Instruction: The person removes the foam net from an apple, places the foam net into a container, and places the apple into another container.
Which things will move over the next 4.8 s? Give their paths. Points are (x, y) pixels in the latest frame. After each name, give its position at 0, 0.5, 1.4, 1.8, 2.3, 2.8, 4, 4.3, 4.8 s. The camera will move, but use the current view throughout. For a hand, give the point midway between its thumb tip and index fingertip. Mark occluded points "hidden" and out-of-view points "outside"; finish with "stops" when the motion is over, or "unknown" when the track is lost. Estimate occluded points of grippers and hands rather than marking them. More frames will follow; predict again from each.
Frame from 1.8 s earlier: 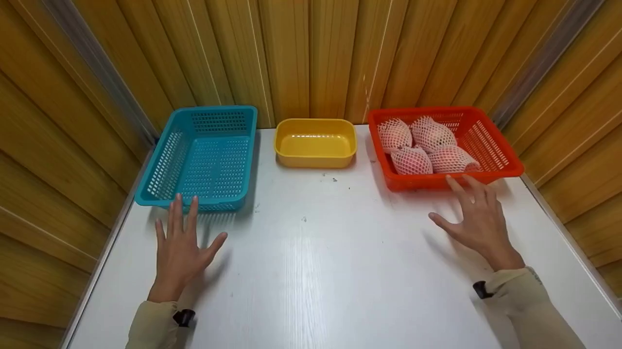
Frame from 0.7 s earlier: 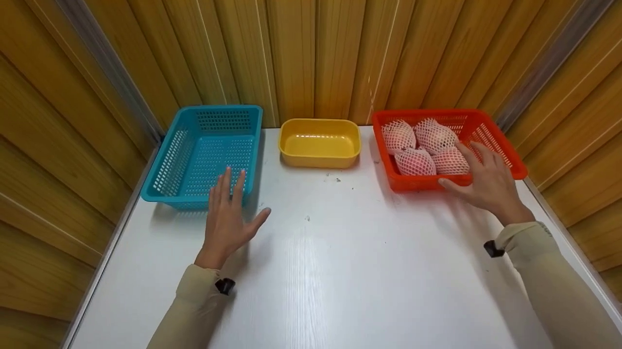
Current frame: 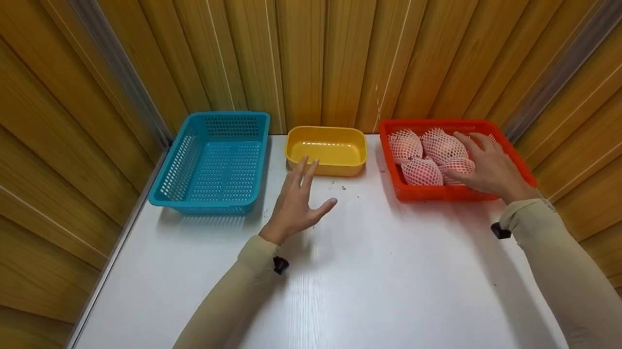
red apple: (447, 149) (447, 149) (447, 149) (447, 149) (447, 149) (447, 149) (433, 147) (433, 147) (439, 144)
white foam net: (445, 147) (445, 147) (445, 147) (445, 147) (445, 147) (445, 147) (431, 146) (432, 146) (438, 143)
left hand: (332, 183) (370, 181) (400, 180) (404, 177) stops
right hand: (454, 157) (446, 145) (440, 138) (440, 139) (438, 141) (435, 145) (435, 152) (434, 151) (438, 144)

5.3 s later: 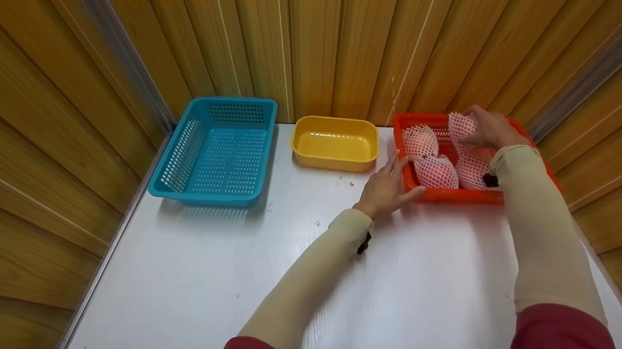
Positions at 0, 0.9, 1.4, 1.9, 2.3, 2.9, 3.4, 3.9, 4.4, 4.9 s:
red apple: (466, 130) (478, 122) (479, 123) (477, 128) (471, 135) (464, 144) (457, 153) (452, 161) (438, 166) (430, 169)
white foam net: (464, 129) (475, 120) (476, 121) (474, 126) (468, 133) (461, 143) (454, 151) (449, 159) (436, 165) (427, 168)
left hand: (423, 175) (422, 175) (420, 174) (396, 178) (372, 181) (343, 187) (324, 191) (315, 197) (308, 199) (306, 200)
right hand: (464, 129) (475, 121) (478, 123) (476, 130) (474, 138) (465, 149) (458, 157) (452, 164) (439, 170) (431, 173)

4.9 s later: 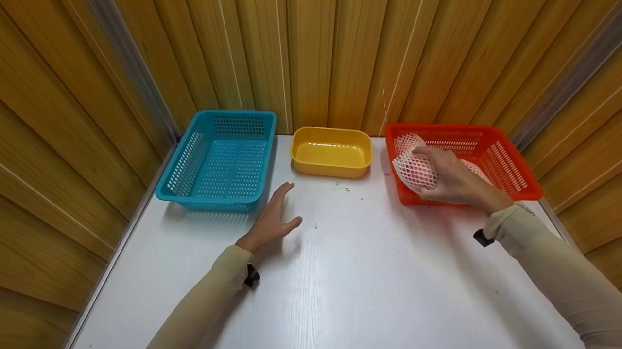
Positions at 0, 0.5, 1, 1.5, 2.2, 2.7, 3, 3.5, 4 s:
red apple: (418, 173) (411, 174) (400, 177) (390, 179) (375, 185) (364, 188) (357, 191) (347, 196) (341, 200)
white foam net: (415, 172) (408, 173) (397, 176) (387, 178) (372, 183) (361, 187) (355, 190) (344, 195) (338, 199)
right hand: (419, 177) (412, 180) (403, 181) (392, 183) (377, 189) (366, 193) (359, 194) (348, 198) (343, 202)

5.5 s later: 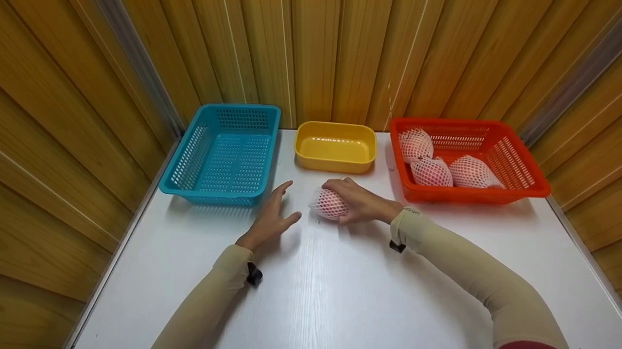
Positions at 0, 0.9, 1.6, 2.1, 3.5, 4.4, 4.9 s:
white foam net: (330, 204) (331, 201) (329, 200) (331, 199) (339, 201) (344, 201) (346, 201)
left hand: (302, 200) (307, 205) (303, 203) (309, 202) (328, 200) (340, 202) (339, 200)
right hand: (335, 208) (336, 206) (340, 202) (349, 198) (360, 203) (368, 209) unknown

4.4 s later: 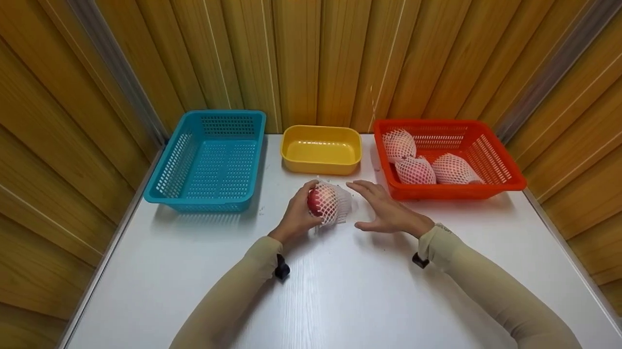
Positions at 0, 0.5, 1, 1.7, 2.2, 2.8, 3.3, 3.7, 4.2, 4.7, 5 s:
red apple: (322, 202) (324, 201) (323, 201) (320, 201) (317, 202) (312, 203) (306, 203) (301, 203) stops
white foam net: (332, 203) (334, 202) (333, 203) (333, 203) (330, 204) (327, 205) (323, 202) (325, 201) (330, 196) (334, 182) (334, 174)
left hand: (328, 203) (328, 201) (327, 202) (325, 204) (324, 206) (321, 205) (316, 205) (311, 205) stops

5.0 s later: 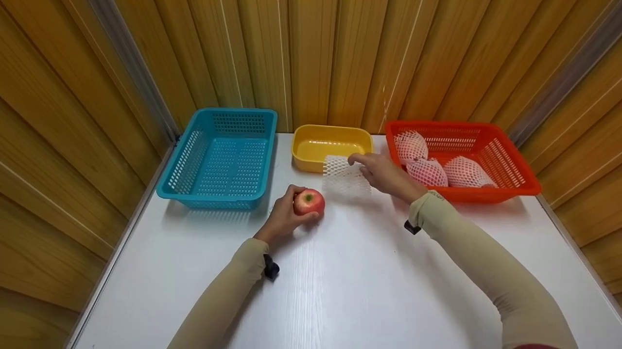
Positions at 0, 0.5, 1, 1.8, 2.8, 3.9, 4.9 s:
white foam net: (345, 174) (336, 160) (330, 140) (335, 131) (338, 144) (345, 146) (349, 144)
right hand: (358, 173) (352, 165) (347, 148) (345, 141) (348, 154) (348, 152) (339, 157)

